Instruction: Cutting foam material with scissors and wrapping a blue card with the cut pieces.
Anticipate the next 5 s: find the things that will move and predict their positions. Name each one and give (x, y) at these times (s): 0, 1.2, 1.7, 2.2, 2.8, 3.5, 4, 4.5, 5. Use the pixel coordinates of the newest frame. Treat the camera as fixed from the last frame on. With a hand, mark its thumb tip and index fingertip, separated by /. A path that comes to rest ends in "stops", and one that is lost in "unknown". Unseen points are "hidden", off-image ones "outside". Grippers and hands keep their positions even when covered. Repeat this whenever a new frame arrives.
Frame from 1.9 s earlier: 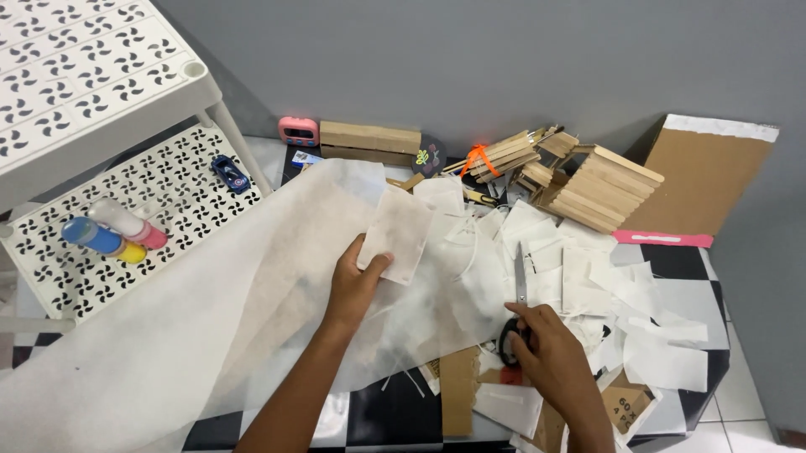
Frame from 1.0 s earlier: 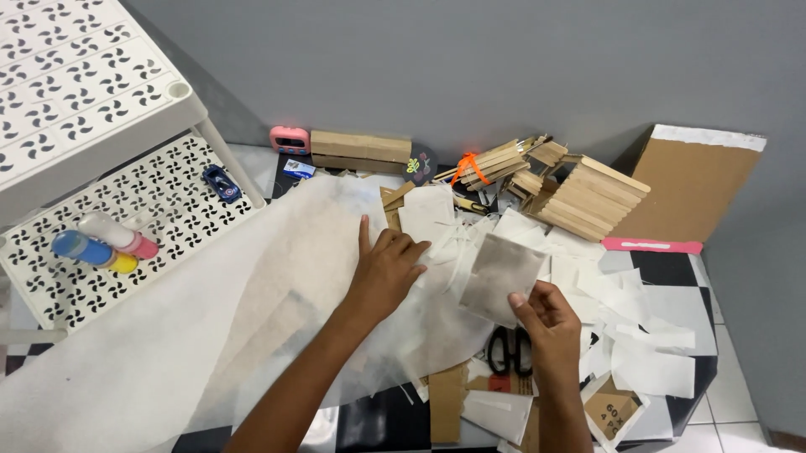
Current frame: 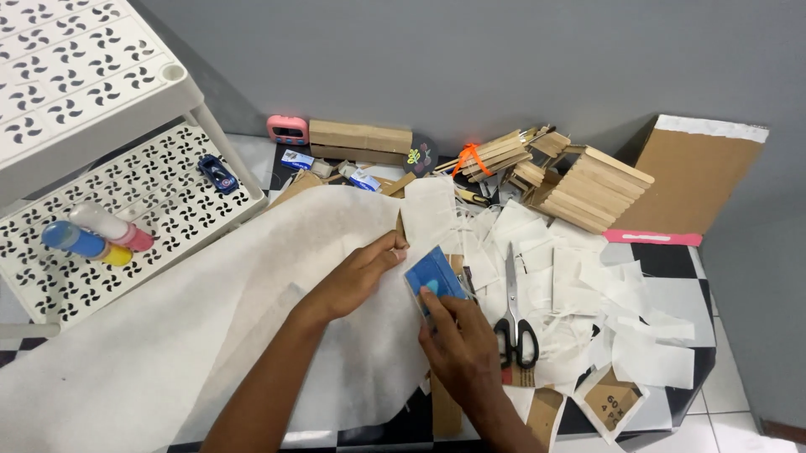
blue card with white backing: (437, 284) (462, 294) (459, 292) (456, 286) (451, 281) (442, 281) (442, 274) (444, 284) (450, 286)
left hand: (402, 250)/(401, 262) (444, 281)/(461, 224) (443, 279)/(465, 229) (434, 280)/(457, 235) (420, 265)/(434, 213) (425, 278)/(440, 224) (424, 272)/(427, 210) (422, 277)/(433, 233) (428, 277)/(441, 239)
right hand: (428, 314)/(426, 290) (480, 305)/(485, 294) (474, 305)/(480, 288) (473, 296)/(479, 281) (472, 299)/(473, 279) (465, 300)/(471, 282) (474, 298)/(483, 272) (467, 304)/(479, 272) (472, 300)/(482, 287)

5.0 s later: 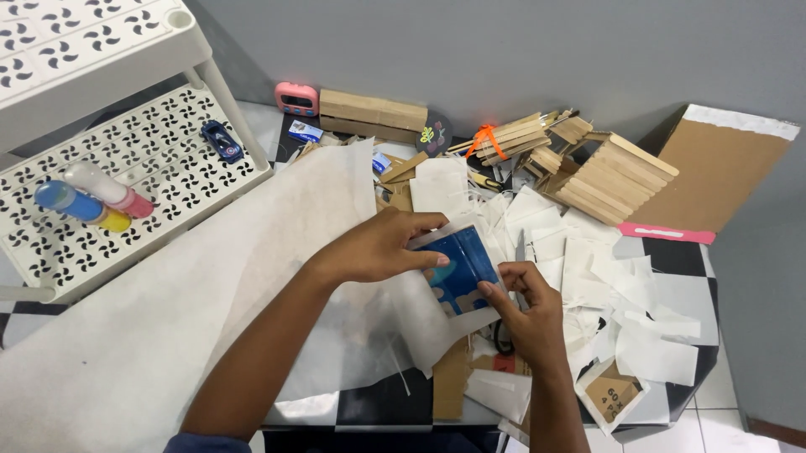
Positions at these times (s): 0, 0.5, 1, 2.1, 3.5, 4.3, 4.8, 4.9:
left hand: (441, 261)/(455, 222) (433, 268)/(450, 220) (430, 266)/(447, 221) (434, 253)/(450, 206) (438, 252)/(447, 206) (440, 249)/(438, 227) stops
right hand: (482, 286)/(493, 274) (476, 292)/(489, 276) (473, 294)/(490, 277) (482, 285)/(493, 255) (487, 293)/(505, 260) (494, 291)/(506, 270) stops

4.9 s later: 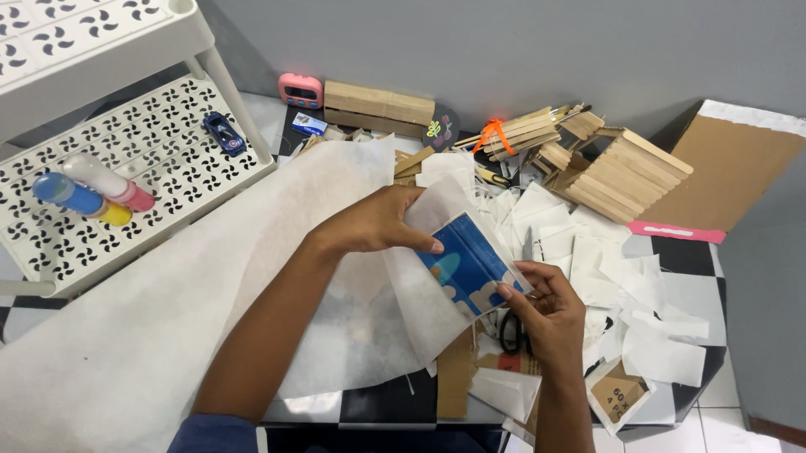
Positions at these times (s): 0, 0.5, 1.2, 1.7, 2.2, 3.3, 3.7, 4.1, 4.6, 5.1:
blue card with white backing: (467, 266) (466, 265) (464, 268) (462, 268) (459, 268) (458, 267) (458, 266) (455, 281) (477, 295) (494, 311)
left hand: (444, 249)/(446, 228) (442, 250)/(447, 226) (438, 255)/(445, 229) (437, 261)/(448, 220) (435, 259)/(448, 221) (435, 255)/(448, 221) (434, 256)/(447, 223) (436, 262)/(442, 247) (428, 252)/(422, 199) (315, 351)/(294, 287)
right hand: (502, 291)/(515, 266) (501, 289)/(514, 266) (498, 291)/(512, 267) (494, 288)/(512, 261) (495, 288)/(511, 262) (494, 286)/(508, 263) (492, 288)/(508, 265) (483, 305)/(491, 285) (497, 281)/(496, 263) (510, 294)/(511, 281)

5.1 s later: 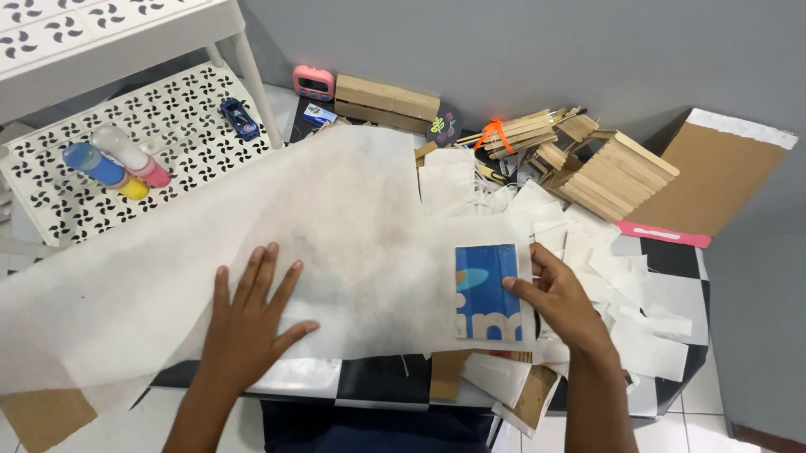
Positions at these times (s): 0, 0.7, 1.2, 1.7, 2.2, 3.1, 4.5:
black-handled scissors: (503, 307) (503, 307) (503, 307) (503, 307) (503, 307) (503, 307) (534, 288)
blue card with white backing: (487, 293) (475, 317) (468, 320) (469, 319) (471, 313) (469, 309) (453, 311)
left hand: (315, 326)/(298, 263) (453, 399)/(491, 358) (451, 345)/(448, 313) (456, 336)/(445, 309) (434, 329)/(452, 310) (457, 329)/(439, 302) (437, 329)/(424, 302)
right hand: (503, 277)/(504, 265) (498, 303)/(497, 284) (488, 307)/(489, 289) (489, 307)/(490, 293) (493, 300)/(493, 285) (491, 299)/(490, 282) (542, 318)/(533, 278)

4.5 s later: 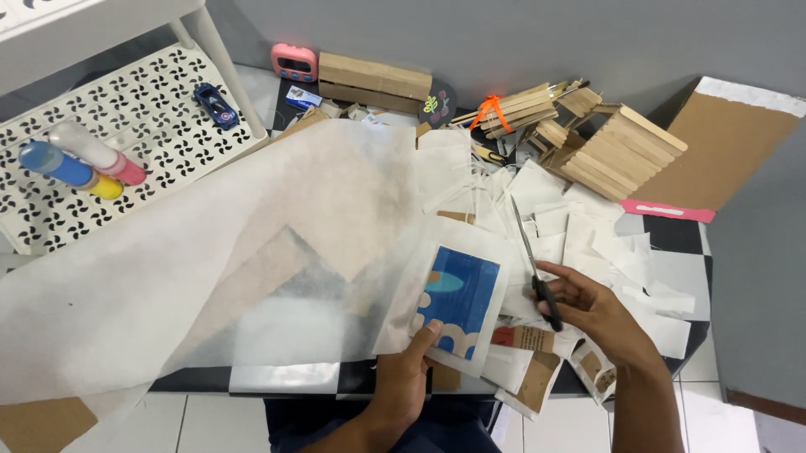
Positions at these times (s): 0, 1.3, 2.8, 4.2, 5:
black-handled scissors: (535, 274) (549, 297) (567, 299) (565, 295) (563, 293)
right hand: (544, 305)/(534, 264) (561, 335)/(537, 293) (580, 332)/(546, 296) (578, 317)/(544, 291) (579, 314)/(545, 291)

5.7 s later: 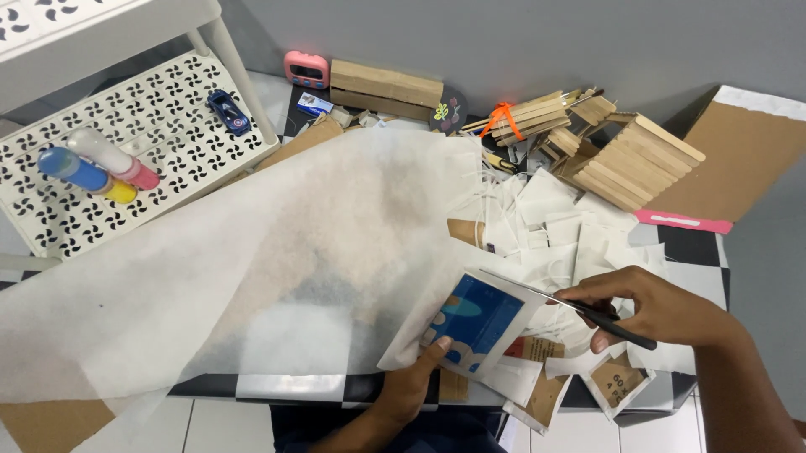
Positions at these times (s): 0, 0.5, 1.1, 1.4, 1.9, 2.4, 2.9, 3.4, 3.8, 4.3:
black-handled scissors: (569, 305) (566, 303) (561, 300) (558, 300) (552, 298) (549, 297) (549, 297) (601, 299) (565, 263) (489, 186)
blue card with white backing: (472, 323) (472, 324) (473, 326) (476, 328) (475, 327) (482, 330) (484, 332) (478, 318) (488, 348) (480, 426)
large white foam sheet: (258, 277) (258, 277) (260, 277) (264, 275) (262, 275) (265, 274) (268, 273) (265, 278) (275, 282) (300, 298)
left hand: (448, 338)/(445, 307) (448, 338)/(444, 304) (450, 339)/(444, 305) (452, 341)/(449, 308) (452, 340)/(447, 311) (456, 344)/(455, 316) (458, 346)/(456, 320) (455, 331)/(454, 301) (458, 352)/(461, 327) (443, 419)/(453, 405)
right hand: (588, 350)/(550, 304) (581, 325)/(549, 301) (574, 323)/(544, 301) (569, 323)/(538, 301) (565, 322)/(535, 296) (563, 324)/(534, 294) (566, 325)/(533, 297) (622, 345)/(580, 305) (555, 306)/(545, 262) (462, 221)/(466, 195)

